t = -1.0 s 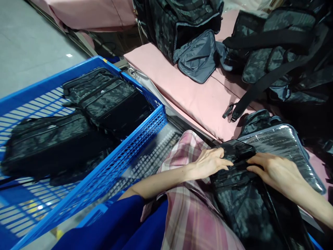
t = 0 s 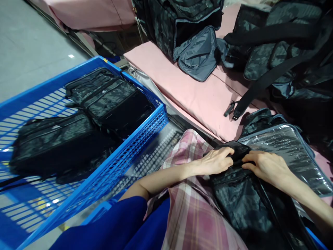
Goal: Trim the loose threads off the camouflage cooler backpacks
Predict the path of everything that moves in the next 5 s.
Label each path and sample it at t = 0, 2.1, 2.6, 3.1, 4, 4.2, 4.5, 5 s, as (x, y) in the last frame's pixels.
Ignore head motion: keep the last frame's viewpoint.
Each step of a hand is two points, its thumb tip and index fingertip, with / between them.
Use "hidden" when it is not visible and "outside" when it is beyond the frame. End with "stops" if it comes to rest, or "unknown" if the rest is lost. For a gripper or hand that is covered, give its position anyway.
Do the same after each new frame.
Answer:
camouflage cooler backpack with silver lining: (260, 192) (254, 187) (265, 172) (281, 166) stops
small metal thread snips: (246, 162) (264, 151) (277, 154) (292, 157) (258, 149) (254, 151) (259, 148) (256, 151)
right hand: (244, 161)/(242, 162) (265, 157)/(265, 153) unknown

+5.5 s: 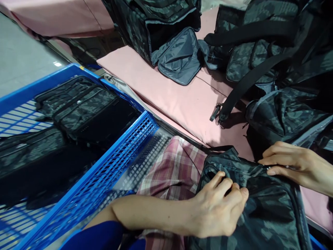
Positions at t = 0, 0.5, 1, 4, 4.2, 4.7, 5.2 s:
camouflage cooler backpack with silver lining: (261, 186) (262, 186) (261, 185) (236, 178) (237, 178) (237, 179) (239, 177)
small metal thread snips: (265, 167) (271, 168) (267, 166) (282, 212) (271, 191) (262, 171) (247, 163)
left hand: (237, 204)/(246, 191) (237, 203)/(246, 191) (237, 202)/(245, 190) (198, 148)/(201, 141) (228, 155)/(222, 144) (229, 152)/(229, 148) (227, 153)/(227, 154)
right hand: (268, 170)/(259, 166) (271, 172)/(262, 167) (269, 171)/(259, 165) (272, 207)/(274, 196) (266, 187)/(264, 178) (255, 170)/(260, 158) (249, 163)/(250, 160)

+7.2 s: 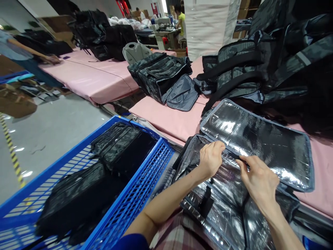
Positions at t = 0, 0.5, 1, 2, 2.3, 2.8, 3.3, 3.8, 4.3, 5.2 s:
camouflage cooler backpack with silver lining: (237, 179) (236, 179) (237, 177) (234, 175) (233, 175) (238, 175) (237, 176) (238, 175) (236, 172) (235, 172)
small metal thread snips: (238, 159) (237, 156) (241, 158) (233, 154) (232, 153) (241, 152) (240, 156) (241, 149) (235, 147) (229, 145)
right hand: (239, 159)/(241, 157) (238, 158)/(240, 157) (241, 158)/(243, 155) (233, 155)/(237, 153) (235, 154)/(237, 154) (238, 154)/(239, 153) (243, 159)/(245, 152) (247, 152)/(249, 147) (241, 150)/(241, 146) (237, 146)/(235, 142)

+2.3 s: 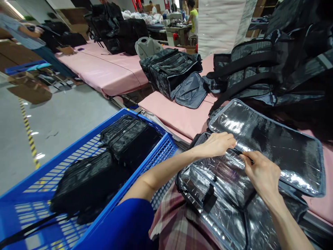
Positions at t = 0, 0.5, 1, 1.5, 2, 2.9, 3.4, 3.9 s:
small metal thread snips: (240, 153) (249, 153) (248, 157) (250, 151) (245, 148) (239, 145) (243, 147) (247, 148)
left hand: (230, 144)/(230, 147) (233, 151)/(233, 152) (233, 151)/(233, 154) (230, 147)/(234, 150) (227, 146)/(234, 149) (233, 151)/(233, 154) (231, 146)/(234, 145) (235, 141)/(238, 143)
right hand: (245, 155)/(246, 155) (246, 155)/(247, 155) (252, 160)/(254, 154) (256, 153)/(258, 149) (250, 151)/(250, 147) (246, 147)/(244, 143) (250, 147)/(251, 146) (255, 150)/(254, 148)

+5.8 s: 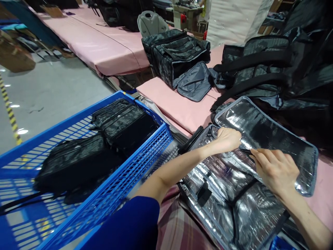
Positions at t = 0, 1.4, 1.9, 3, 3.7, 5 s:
left hand: (239, 141)/(234, 145) (238, 141)/(234, 144) (238, 141)/(235, 143) (239, 141)/(234, 144) (239, 141)/(235, 143) (239, 150)/(237, 152)

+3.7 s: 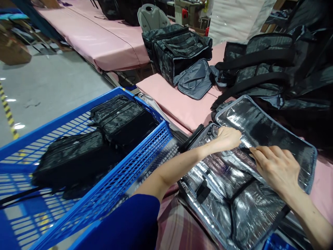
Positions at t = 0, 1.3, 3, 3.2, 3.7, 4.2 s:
small metal thread snips: (247, 150) (249, 156) (254, 216) (214, 193) (212, 189) (217, 193)
left hand: (240, 140)/(235, 142) (239, 149)/(237, 151) (199, 186)/(195, 189) (202, 187)/(199, 191) (206, 190)/(202, 192) (202, 193)/(202, 193)
right hand: (255, 153)/(253, 151) (260, 157)/(256, 156) (244, 215)/(250, 203) (211, 193)/(213, 190) (205, 190)/(205, 191) (212, 192)/(215, 191)

